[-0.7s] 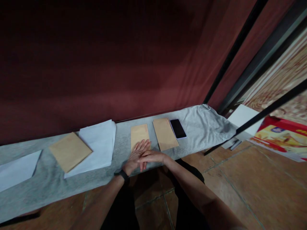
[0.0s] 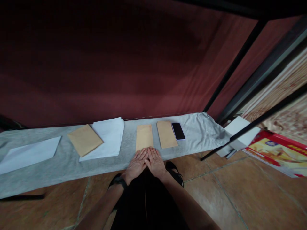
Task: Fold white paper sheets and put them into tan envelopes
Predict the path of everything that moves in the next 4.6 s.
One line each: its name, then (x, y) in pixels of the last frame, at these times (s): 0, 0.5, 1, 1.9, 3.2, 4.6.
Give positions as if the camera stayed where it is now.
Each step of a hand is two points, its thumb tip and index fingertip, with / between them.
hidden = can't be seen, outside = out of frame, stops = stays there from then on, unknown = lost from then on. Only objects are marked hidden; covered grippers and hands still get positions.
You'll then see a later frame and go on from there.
left hand: (147, 163)/(150, 153) (147, 164)/(147, 153) (147, 165)/(147, 153) (150, 139)/(151, 133) (146, 162)/(147, 152) (142, 165)/(142, 154)
right hand: (146, 161)/(148, 150) (146, 161)/(148, 151) (147, 161)/(148, 151) (147, 161)/(148, 151) (144, 140)/(147, 133) (146, 159)/(149, 149)

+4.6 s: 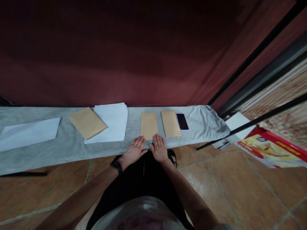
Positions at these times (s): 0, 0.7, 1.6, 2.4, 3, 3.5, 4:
left hand: (147, 150)/(146, 140) (150, 151)/(147, 141) (148, 132)/(150, 132) (151, 133)/(152, 128) (154, 127)/(155, 121) (152, 136)/(154, 130) (146, 149)/(147, 139)
right hand: (150, 145)/(154, 136) (159, 135)/(157, 136) (149, 133)/(146, 129) (148, 145)/(150, 136) (148, 145)/(150, 135) (151, 142)/(152, 135) (153, 141)/(152, 134)

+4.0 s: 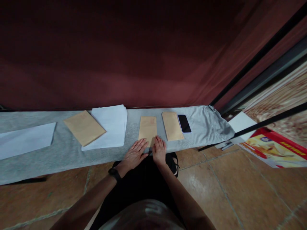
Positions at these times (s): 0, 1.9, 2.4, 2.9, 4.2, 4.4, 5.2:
left hand: (147, 155)/(148, 144) (146, 156)/(150, 145) (145, 154)/(149, 146) (146, 156)/(149, 145) (152, 140)/(153, 133) (155, 135)/(156, 127) (144, 141)/(145, 134)

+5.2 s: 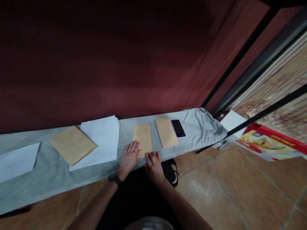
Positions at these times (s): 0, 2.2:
tan envelope: (142, 141) (146, 132)
left hand: (139, 152)/(140, 144) (145, 149)/(144, 144)
right hand: (148, 165)/(146, 154) (149, 152)/(147, 150)

